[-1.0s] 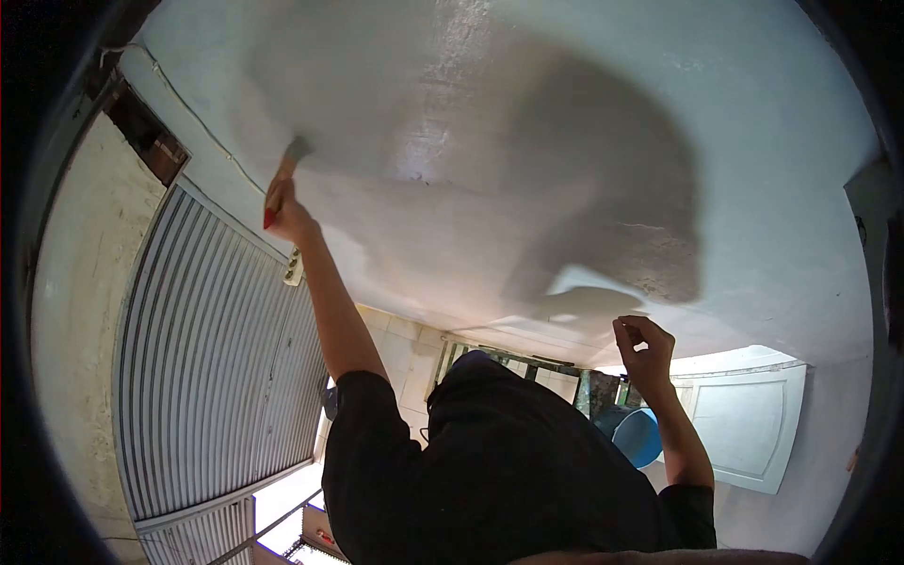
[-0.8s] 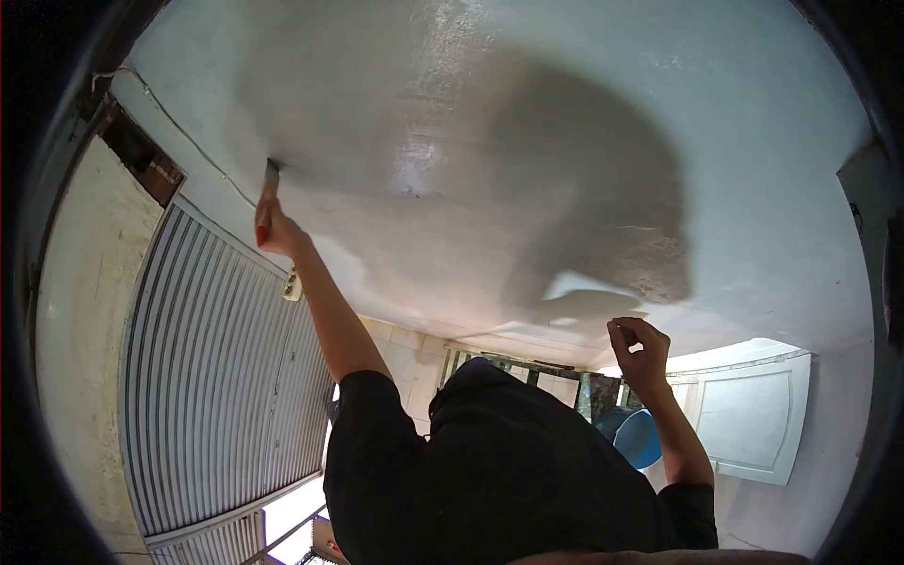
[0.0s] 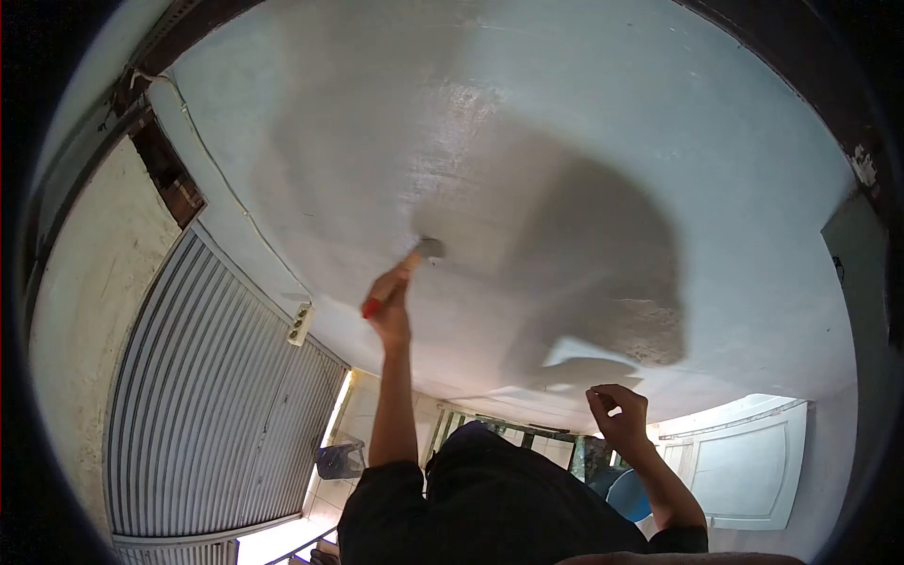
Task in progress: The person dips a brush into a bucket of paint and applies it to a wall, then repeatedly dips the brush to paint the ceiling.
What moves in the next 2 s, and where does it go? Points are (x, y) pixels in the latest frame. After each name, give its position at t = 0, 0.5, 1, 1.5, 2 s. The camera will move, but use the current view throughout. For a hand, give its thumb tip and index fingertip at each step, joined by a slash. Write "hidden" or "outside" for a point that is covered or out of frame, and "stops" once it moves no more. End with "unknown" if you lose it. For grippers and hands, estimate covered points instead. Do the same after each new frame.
paintbrush with red-tipped wooden handle: (404, 270) (363, 268) (470, 309) (401, 319) (609, 393)
left hand: (404, 277)/(401, 273) (369, 267)/(363, 263) (473, 317)/(469, 310) (398, 324)/(390, 320) (604, 398)/(609, 384)
right hand: (589, 397)/(593, 391) (609, 394)/(613, 392) (595, 391)/(598, 388) (623, 395)/(626, 394) (697, 433)/(702, 424)

